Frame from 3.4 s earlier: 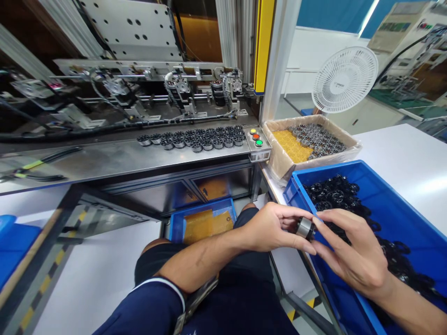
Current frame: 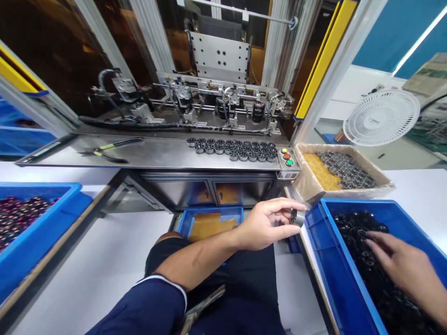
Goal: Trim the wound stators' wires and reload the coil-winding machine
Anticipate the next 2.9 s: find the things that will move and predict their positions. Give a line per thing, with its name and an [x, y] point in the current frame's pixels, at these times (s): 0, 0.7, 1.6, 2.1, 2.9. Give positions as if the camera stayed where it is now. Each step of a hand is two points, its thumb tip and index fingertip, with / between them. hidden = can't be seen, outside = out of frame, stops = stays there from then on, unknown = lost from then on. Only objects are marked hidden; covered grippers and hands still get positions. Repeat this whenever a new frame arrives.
silver stator core: [298, 218] [350, 272] [336, 251] [326, 256] [342, 261]
black plastic end cap: hidden [360, 278] [341, 260] [338, 258] [333, 256]
left hand: [304, 235]/[308, 212] [361, 317]/[360, 265] [342, 264]/[350, 245] [339, 276]/[343, 257] [355, 296]/[352, 253]
right hand: [367, 243]/[363, 239] [362, 286]/[368, 277] [377, 243]/[382, 231] [364, 238]/[362, 235] [347, 273]/[348, 276]

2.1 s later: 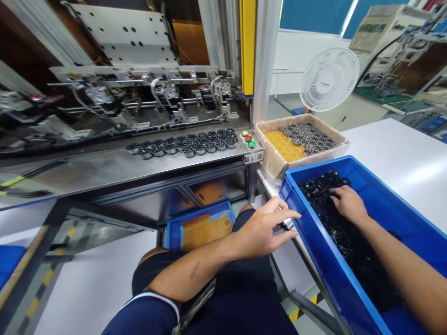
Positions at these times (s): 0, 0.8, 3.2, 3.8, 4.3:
silver stator core: [287, 222] [296, 222] hidden hidden hidden
silver stator core: hidden hidden hidden [295, 148] [283, 210]
left hand: [299, 236]/[302, 218] [306, 250]/[306, 212] [310, 155]/[310, 150] [301, 158]/[301, 144] [286, 228]/[293, 202]
right hand: [332, 195]/[330, 193] [303, 231]/[301, 234] [329, 199]/[330, 202] [329, 199]/[328, 195] [308, 222]/[305, 216]

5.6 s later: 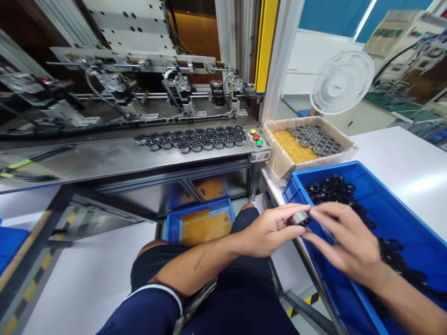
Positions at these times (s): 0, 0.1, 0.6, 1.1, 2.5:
silver stator core: [300, 218] [296, 210] [294, 216] [287, 214] [300, 227]
black plastic end cap: [305, 222] [300, 216] [290, 215] [280, 214] [292, 224]
black plastic end cap: hidden hidden hidden [338, 194] [307, 230]
left hand: [306, 234]/[315, 209] [298, 222]/[308, 203] [305, 223]/[301, 217] [302, 236]/[300, 203] [312, 255]/[319, 219]
right hand: [319, 222]/[321, 204] [348, 196]/[356, 179] [322, 205]/[323, 206] [333, 195]/[332, 191] [315, 237]/[311, 224]

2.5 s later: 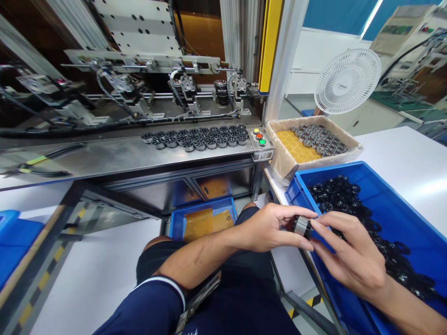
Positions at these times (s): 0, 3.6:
left hand: [313, 255]/[321, 219] [166, 218]/[168, 208]
right hand: [317, 238]/[313, 223] [176, 200]/[159, 179]

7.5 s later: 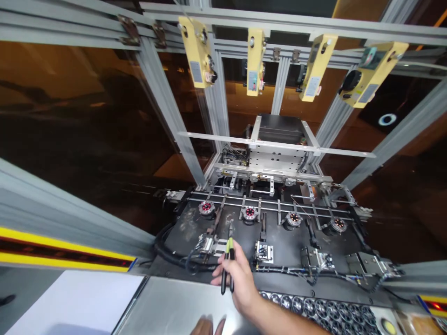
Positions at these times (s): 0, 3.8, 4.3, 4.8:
green-and-black wire cutters: [229, 257] [364, 317] [222, 324] [232, 305]
right hand: [221, 264]/[224, 244] outside/[343, 310] outside/[226, 310] [255, 333]/[251, 311]

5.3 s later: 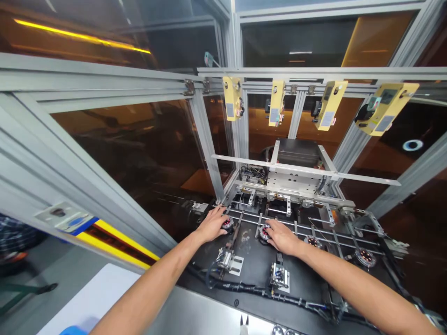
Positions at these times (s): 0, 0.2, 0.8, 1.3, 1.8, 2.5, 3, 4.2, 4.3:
wound stator with red coils: [227, 223] [226, 222] [226, 222] [223, 221] [186, 323] hidden hidden hidden hidden
wound stator with red coils: [265, 231] [265, 231] [264, 231] [268, 229] outside hidden hidden hidden hidden
wound stator with copper coils: [314, 243] [314, 243] [314, 243] [314, 243] [314, 243] [314, 243] [314, 245] [341, 297] [341, 299]
left hand: [224, 231]/[229, 220] [223, 230]/[227, 223] [226, 226]/[228, 220] [225, 224]/[225, 222] [188, 328]/[192, 327] [296, 247]/[303, 236] [305, 250]/[313, 247] [327, 300]/[336, 294] [327, 302]/[335, 296]
right hand: [265, 241]/[262, 231] [264, 240]/[261, 231] [264, 238]/[261, 231] [262, 233]/[261, 226] outside [367, 260]/[365, 252] [364, 262]/[360, 252] stops

